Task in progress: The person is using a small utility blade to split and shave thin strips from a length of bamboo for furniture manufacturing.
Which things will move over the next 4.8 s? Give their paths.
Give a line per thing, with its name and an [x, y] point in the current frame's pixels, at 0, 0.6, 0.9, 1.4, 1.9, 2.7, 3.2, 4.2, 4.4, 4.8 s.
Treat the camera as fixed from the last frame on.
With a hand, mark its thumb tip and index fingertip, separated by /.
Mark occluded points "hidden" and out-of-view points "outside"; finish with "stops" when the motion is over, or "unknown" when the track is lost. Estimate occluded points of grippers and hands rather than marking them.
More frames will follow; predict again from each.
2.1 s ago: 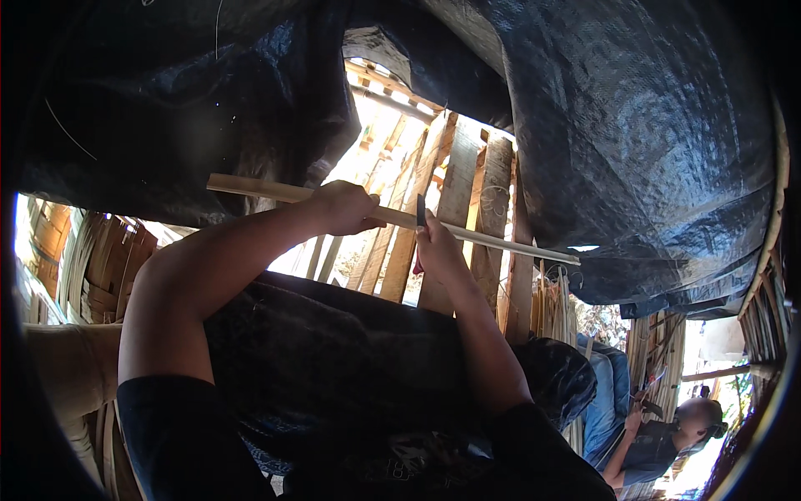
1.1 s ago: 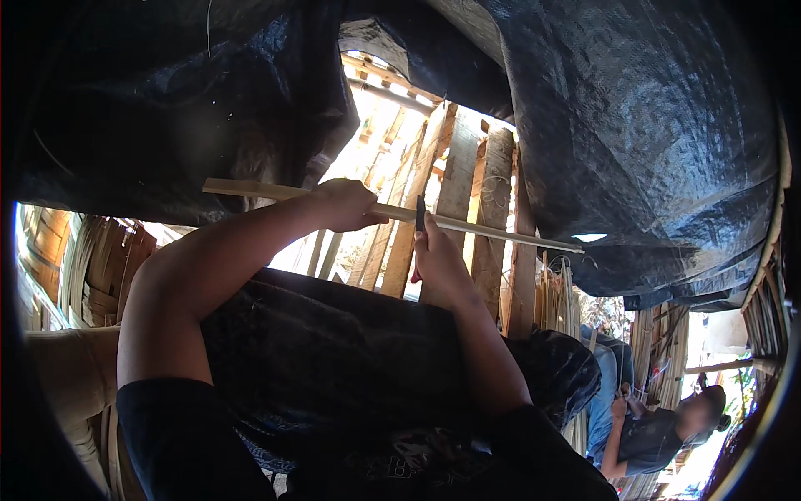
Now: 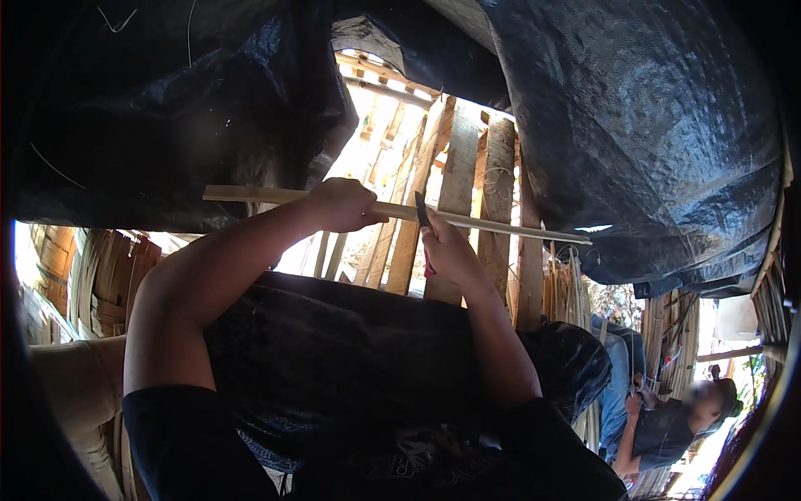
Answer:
long pale bamboo strip: [396, 210] [398, 213] [399, 216] [399, 208] [431, 213] [437, 224] [467, 115] [602, 245] [574, 226] [460, 231]
small knife with pink handle: [424, 227] [422, 222] [422, 217] [466, 212] [548, 222] [501, 242] [574, 230] [616, 265] [571, 251] [528, 250]
left hand: [383, 220]/[359, 211] [387, 223]/[359, 215] [385, 226]/[360, 217] [381, 218]/[358, 201] [376, 217]/[385, 176] [390, 256]/[368, 243] [416, 254]/[418, 215] [494, 263]/[541, 217] [457, 219]/[469, 198] [377, 236]/[371, 224]
right hand: [424, 231]/[427, 214] [420, 225]/[429, 206] [418, 218]/[429, 201] [461, 217]/[468, 205] [549, 231]/[554, 233] [507, 249]/[509, 241] [569, 234]/[577, 223] [613, 255]/[611, 247] [564, 251]/[556, 250] [527, 258]/[529, 262]

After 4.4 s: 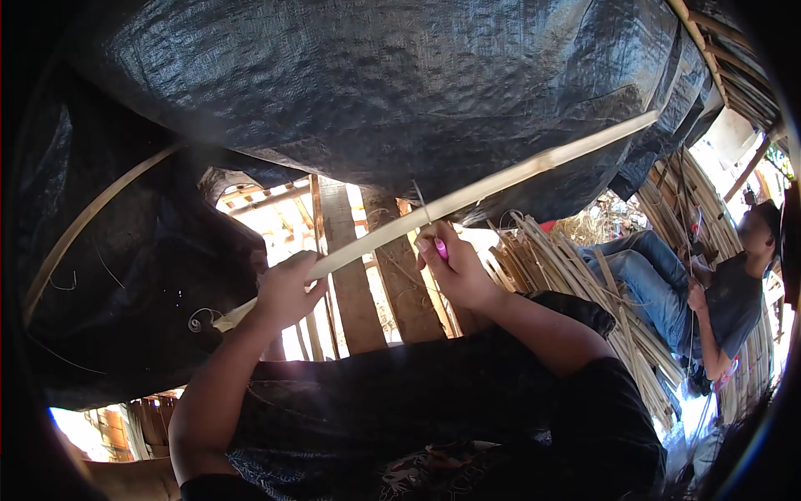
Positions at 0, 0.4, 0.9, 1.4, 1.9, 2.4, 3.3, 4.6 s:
long pale bamboo strip: [425, 214] [363, 279] [382, 280] stops
small knife with pink handle: [436, 238] [436, 253] [461, 265] [464, 262] [466, 259] [468, 255] [464, 260] [438, 271]
left hand: [324, 280]/[322, 259] [296, 322]/[290, 316] [315, 326]/[303, 318] [327, 323]/[316, 322] [328, 324]/[317, 323] [330, 323]/[319, 322] [335, 320]/[324, 319] [336, 326]/[321, 327]
right hand: [422, 245]/[423, 246] [436, 261]/[447, 262] [458, 265]/[471, 273] [461, 265]/[472, 271] [462, 264]/[473, 271] [466, 257]/[476, 268] [460, 263]/[472, 273] [441, 274]/[454, 284]

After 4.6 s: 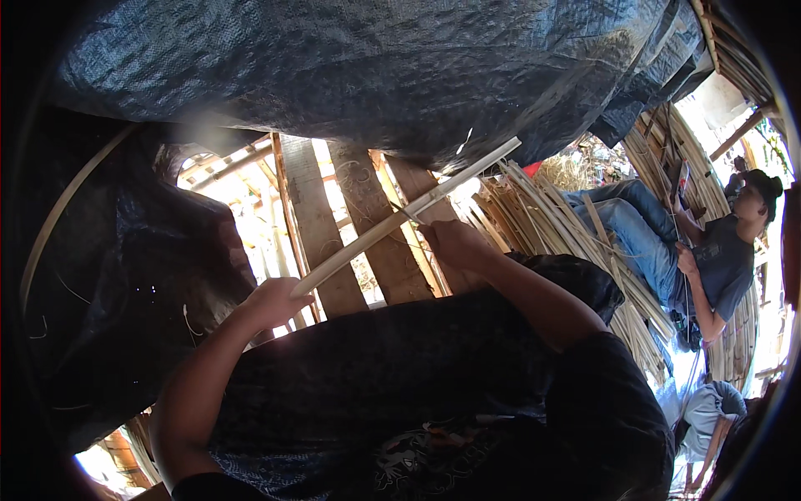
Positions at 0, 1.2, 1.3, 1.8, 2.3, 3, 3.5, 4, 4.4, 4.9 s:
long pale bamboo strip: [362, 243] [347, 248] [349, 248] [354, 250] [354, 250] [354, 250] [355, 250] [343, 258] [347, 254] [352, 250]
small knife with pink handle: [421, 225] [430, 225] [430, 226] [434, 217] [435, 221] [438, 224] [440, 223] [442, 229] [449, 217] [424, 236]
left hand: [314, 300]/[299, 301] [321, 274]/[316, 268] [316, 270]/[317, 263] [309, 277]/[318, 254] [312, 278]/[315, 255] [313, 279]/[315, 259] [314, 278]/[317, 255] [334, 266]/[327, 262] [309, 282]/[319, 249] [320, 284]/[316, 267]
right hand: [424, 228]/[439, 238] [437, 239]/[440, 231] [438, 240]/[442, 232] [443, 228]/[445, 220] [442, 235]/[441, 225] [444, 233]/[447, 226] [444, 234]/[449, 231] [444, 244]/[443, 233] [458, 231]/[460, 234] [433, 248]/[440, 244]

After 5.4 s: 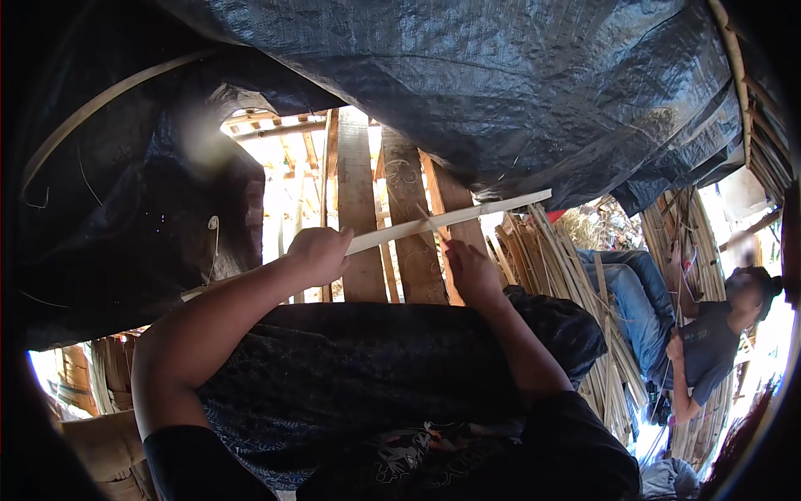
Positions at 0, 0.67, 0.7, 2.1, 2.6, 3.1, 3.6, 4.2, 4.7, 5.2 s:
small knife with pink handle: [442, 238] [451, 247] [452, 246] [418, 261] [418, 261] [420, 256] [437, 244] [426, 248] stops
left hand: [346, 261]/[338, 243] [321, 266]/[315, 246] [319, 267]/[313, 246] [353, 213]/[346, 216] [337, 235]/[315, 225] [326, 255]/[312, 249] [338, 256]/[326, 248] [342, 255]/[327, 249] [344, 256]/[328, 250] [339, 244]/[327, 237]
right hand: [451, 252]/[453, 245] [461, 258]/[462, 252] [461, 259]/[462, 255] [433, 276]/[431, 266] [432, 276]/[431, 265] [436, 273]/[436, 264] [444, 264]/[449, 260] [433, 268]/[443, 274] stops

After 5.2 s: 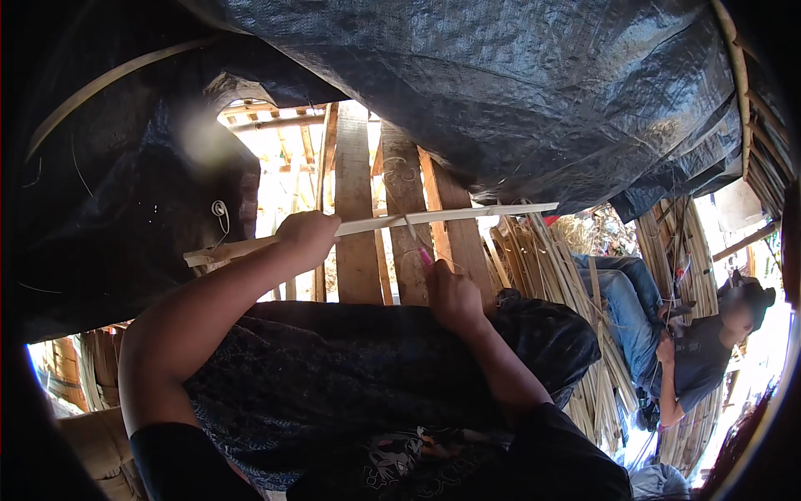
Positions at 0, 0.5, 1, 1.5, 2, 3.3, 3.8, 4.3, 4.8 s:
small knife with pink handle: [423, 249] [430, 248] [430, 249] [436, 244] [444, 238] [423, 252] stops
left hand: [337, 242]/[325, 234] [336, 243]/[328, 240] [341, 245]/[330, 242] [340, 245]/[329, 242] [342, 249]/[328, 244] [340, 249]/[329, 242] [350, 250]/[323, 242] [244, 221]/[223, 225] [216, 228]/[217, 232]
right hand: [428, 272]/[438, 278] [432, 270]/[442, 275] [433, 268]/[445, 276] [438, 263]/[448, 272] [444, 256]/[454, 266] [429, 276]/[435, 274] [438, 269]/[446, 274] [434, 268]/[443, 273] [431, 268]/[442, 273]

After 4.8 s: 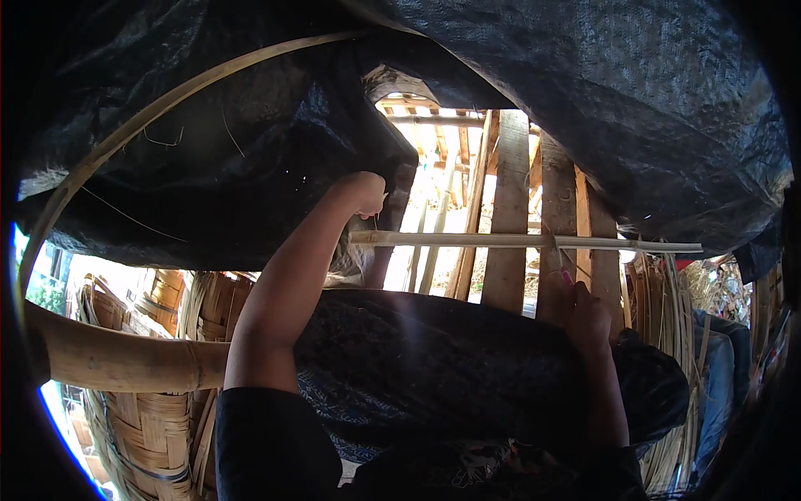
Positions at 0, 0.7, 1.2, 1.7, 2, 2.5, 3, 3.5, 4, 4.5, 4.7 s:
small knife with pink handle: [566, 273] [562, 272] [563, 271] [565, 272] [565, 272] [564, 271] [557, 269] [569, 271] [564, 272] [555, 274] [549, 275]
left hand: [367, 209]/[367, 213] [371, 202]/[366, 209] [388, 195]/[385, 205] [394, 201]/[393, 210] [401, 200]/[396, 209] [397, 194]/[389, 206] [364, 192]/[363, 188] [465, 245]/[464, 219] [455, 259]/[458, 233] [460, 257]/[455, 245] [462, 257]/[456, 246]

